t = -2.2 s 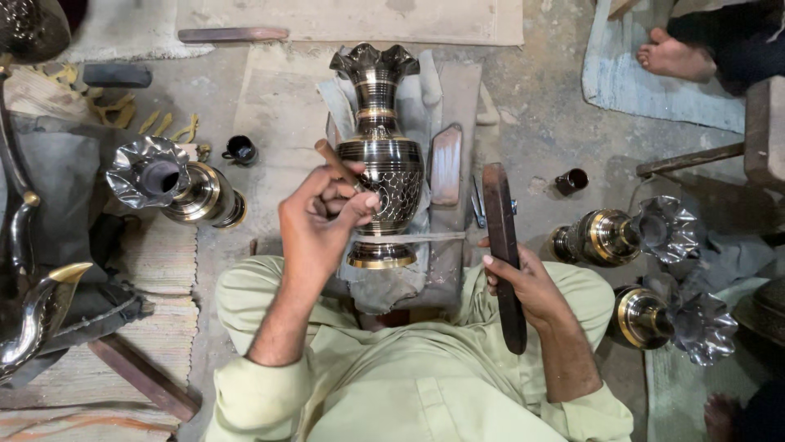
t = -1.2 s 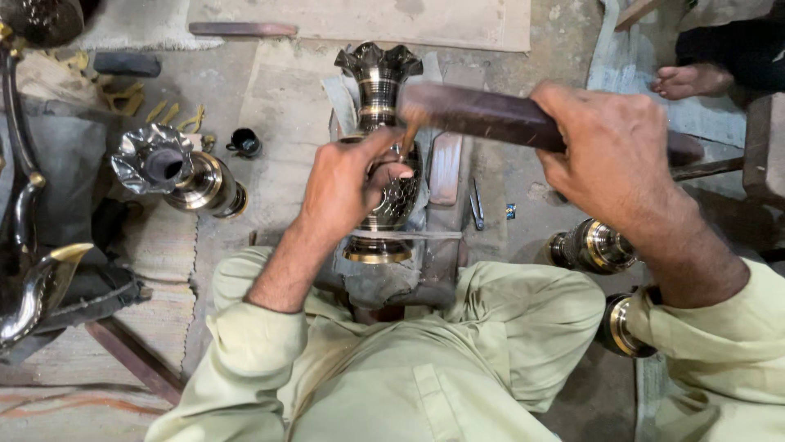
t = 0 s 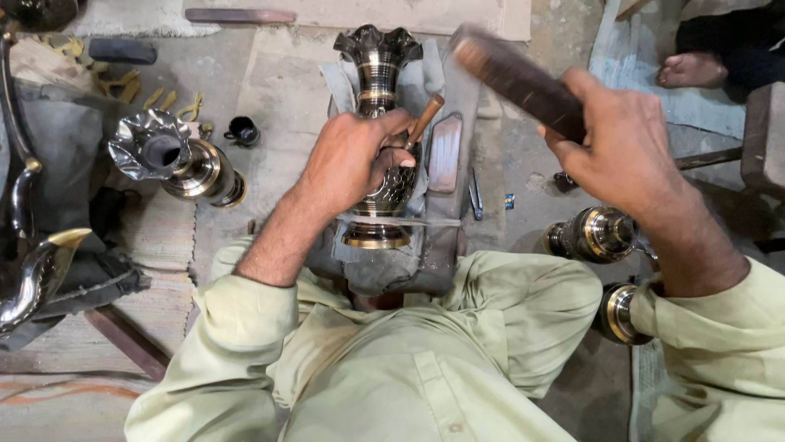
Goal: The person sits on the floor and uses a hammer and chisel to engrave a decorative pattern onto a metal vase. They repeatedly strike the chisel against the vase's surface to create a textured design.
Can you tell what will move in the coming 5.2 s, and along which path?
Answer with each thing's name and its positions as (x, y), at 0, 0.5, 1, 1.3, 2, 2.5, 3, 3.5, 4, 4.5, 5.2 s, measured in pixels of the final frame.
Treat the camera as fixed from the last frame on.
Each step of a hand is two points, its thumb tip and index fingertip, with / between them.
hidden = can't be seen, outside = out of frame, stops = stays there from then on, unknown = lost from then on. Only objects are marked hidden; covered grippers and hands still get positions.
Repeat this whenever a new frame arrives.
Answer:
small wooden-handled chisel: (416, 129) (414, 144) (424, 133) (419, 132) (367, 117) (388, 119) (401, 119) (390, 114) (289, 170) hidden hidden
dark wooden mallet stick: (558, 108) (565, 117) (583, 127) (549, 128) (524, 70) (550, 45) (561, 53) (546, 56) (560, 158) (488, 352) (488, 352)
pale cord strap: (397, 221) (397, 221) (397, 221) (397, 221) (397, 221) (397, 221) (397, 221) (397, 221) (397, 221) (394, 235) (391, 253)
left hand: (401, 157)/(409, 129) (414, 168)/(415, 133) (419, 158)/(419, 125) (411, 154)/(411, 125) (384, 139)/(367, 122) (396, 144)/(382, 118) (387, 144)/(396, 113) (395, 141)/(383, 112) (316, 184)/(305, 175) (328, 244)/(332, 236) (377, 257)/(351, 253)
right hand: (547, 134)/(560, 105) (550, 143)/(567, 114) (544, 151)/(563, 130) (553, 146)/(563, 113) (522, 87)/(529, 51) (526, 68)/(540, 25) (557, 74)/(560, 39) (542, 69)/(537, 29) (537, 196)/(547, 178) (490, 268)/(495, 258) (405, 263)/(431, 258)

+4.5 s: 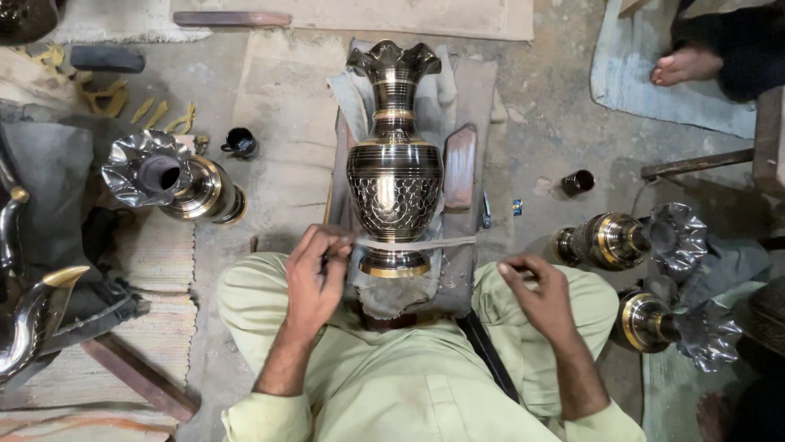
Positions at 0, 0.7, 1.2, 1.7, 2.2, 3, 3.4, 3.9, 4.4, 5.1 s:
engraved metal vase: (394, 163) (394, 163) (394, 163) (400, 166) (453, 159) (599, 156) (582, 175) (580, 188) (586, 186) (586, 186)
smooth metal vase: (186, 185) (186, 185) (186, 185) (186, 185) (186, 185) (186, 185) (186, 185) (186, 185) (186, 185) (185, 156)
small wooden-handled chisel: hidden hidden (367, 321) (404, 311) (433, 312) (392, 280) (393, 285) (397, 286) (193, 184) (141, 163)
pale cord strap: (405, 246) (402, 263) (407, 297) (419, 263) stops
left hand: (336, 255)/(341, 246) (388, 268)/(360, 263) (383, 305)/(367, 295) (392, 287)/(403, 261) (419, 301)/(427, 283) (410, 258)/(393, 261) (407, 255)/(395, 260) (410, 255)/(396, 263) (206, 187)/(180, 160) (117, 133)/(121, 119)
right hand: (499, 275)/(503, 264) (418, 274)/(444, 270) (440, 283)/(455, 270) (405, 115)/(404, 112) (465, 98)/(435, 116) (582, 159)/(602, 143) (574, 173)/(593, 165) (576, 184)/(595, 179) (510, 231)/(531, 219) (469, 242)/(486, 223)

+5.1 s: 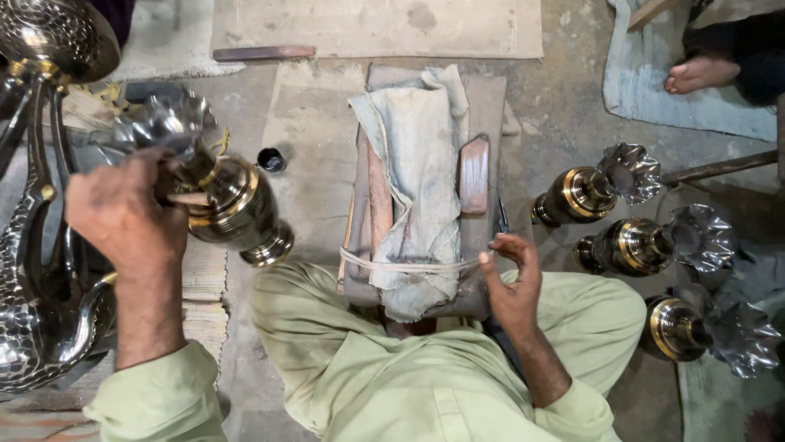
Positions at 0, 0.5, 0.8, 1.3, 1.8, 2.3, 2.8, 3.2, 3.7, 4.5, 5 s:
smooth metal vase: (218, 190) (408, 182) (412, 179) (410, 178) (409, 176) (414, 177) (415, 182) (407, 190) stops
small wooden-handled chisel: (182, 199) (373, 104) (396, 81) (388, 199) (380, 300) (394, 282) (391, 276) (369, 279) (302, 269) (310, 267) (311, 265)
dark wooden mallet stick: (505, 346) (505, 346) (505, 346) (505, 346) (505, 346) (505, 346) (505, 346) (505, 346) (505, 346) (523, 349) (541, 333)
pale cord strap: (411, 268) (411, 268) (411, 268) (379, 271) (400, 294) (405, 268) (410, 266) (409, 262) (415, 263) stops
left hand: (162, 175)/(165, 162) (378, 81)/(377, 78) (384, 82)/(400, 58) (351, 263)/(357, 241) (392, 303)/(387, 286) (418, 269)/(411, 263) (427, 271)/(410, 266) (401, 280)/(368, 253) (317, 280)/(316, 272) (326, 276)/(318, 253) (330, 276)/(320, 250)
right hand: (482, 258)/(499, 240) (410, 297)/(416, 277) (419, 284)/(419, 268) (416, 281)/(416, 267) (413, 275)/(414, 261) (424, 284)/(427, 259) (441, 282)/(432, 265) (440, 284)/(446, 269) (513, 273)/(506, 270) (511, 314)/(499, 311) (538, 318)/(521, 306)

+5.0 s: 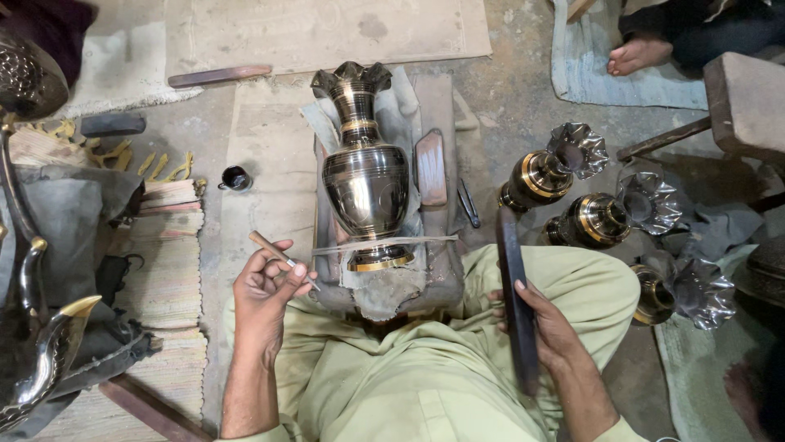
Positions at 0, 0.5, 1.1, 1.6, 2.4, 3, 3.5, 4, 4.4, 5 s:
small wooden-handled chisel: (285, 259) (320, 200) (351, 140) (381, 147) (372, 141) (396, 156) (401, 162) (380, 149) (346, 146) (321, 167)
dark wooden mallet stick: (516, 301) (496, 285) (478, 156) (467, 91) (467, 91) (492, 132) (533, 122) (467, 107) (345, 63) hidden
left hand: (304, 267)/(293, 244) (341, 218)/(331, 199) (374, 164)/(348, 154) (382, 167)/(373, 139) (375, 167)/(362, 134) (388, 175)/(389, 155) (393, 181)/(394, 156) (370, 168)/(378, 141) (360, 164)/(343, 142) (349, 170)/(328, 176)
right hand: (513, 288)/(497, 280) (488, 286)/(469, 279) (477, 194)/(484, 164) (504, 127)/(494, 85) (499, 117)/(505, 83) (529, 162)/(530, 127) (525, 157)/(543, 126) (528, 134)/(526, 99) (477, 92)/(459, 50) (370, 66)/(339, 50)

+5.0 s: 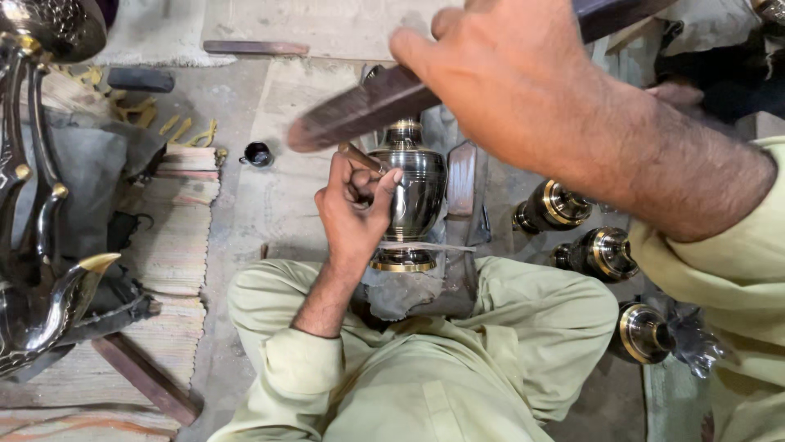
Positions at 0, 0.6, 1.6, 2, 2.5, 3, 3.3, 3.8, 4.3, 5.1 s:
small wooden-handled chisel: (365, 161) (400, 148) (408, 150) (441, 151) (456, 161) (470, 166) (426, 135) (458, 161) (464, 169) (401, 146)
dark wooden mallet stick: (472, 68) (524, 86) (561, 92) (587, 129) (598, 154) (574, 192) (593, 162) (592, 160) (573, 192) (560, 87)
left hand: (393, 168)/(371, 170) (411, 167)/(398, 148) (422, 170)/(406, 155) (438, 173)/(434, 147) (443, 177)/(455, 151) (450, 182)/(465, 158) (428, 170)/(419, 144) (444, 180)/(450, 157) (442, 187)/(453, 164) (409, 168)/(399, 144)
right hand: (456, 72)/(430, 51) (523, 103)/(507, 62) (571, 110)/(560, 81) (584, 144)/(583, 113) (588, 178)/(603, 152) (568, 207)/(581, 182) (566, 181)/(585, 165) (581, 186)/(592, 157) (570, 204)/(586, 186) (550, 107)/(537, 69)

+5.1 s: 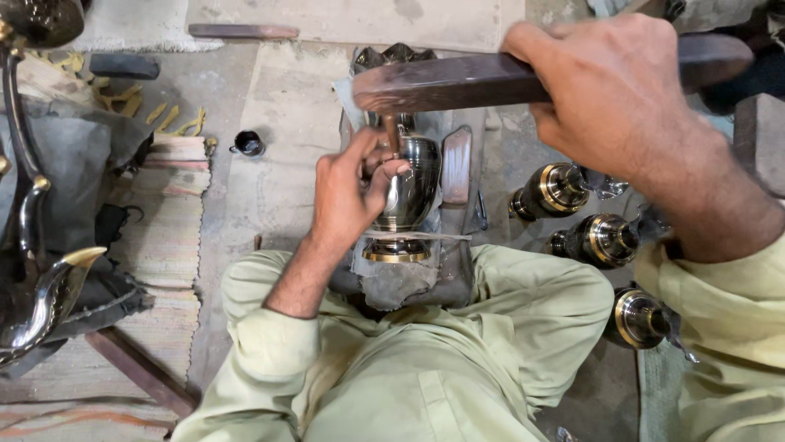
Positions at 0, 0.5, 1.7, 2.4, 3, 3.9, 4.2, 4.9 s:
small wooden-handled chisel: (392, 138) (375, 151) (388, 191) (379, 191) (370, 191) (349, 158) (341, 147) (421, 183)
dark wooden mallet stick: (552, 75) (487, 50) (536, 158) (555, 166) (535, 127) (552, 143) (565, 159) (559, 190)
left hand: (400, 160)/(390, 135) (396, 164)/(374, 160) (387, 201)/(385, 189) (385, 199)/(401, 184) (385, 191)/(379, 181) (384, 197)/(396, 181) (373, 169)/(361, 154) (393, 188)/(420, 176)
right hand: (542, 96)/(529, 57) (493, 73)/(464, 34) (534, 167)/(530, 137) (559, 181)/(545, 147) (525, 142)/(498, 114) (560, 164)/(540, 126) (563, 184)/(560, 152) (561, 202)/(562, 175)

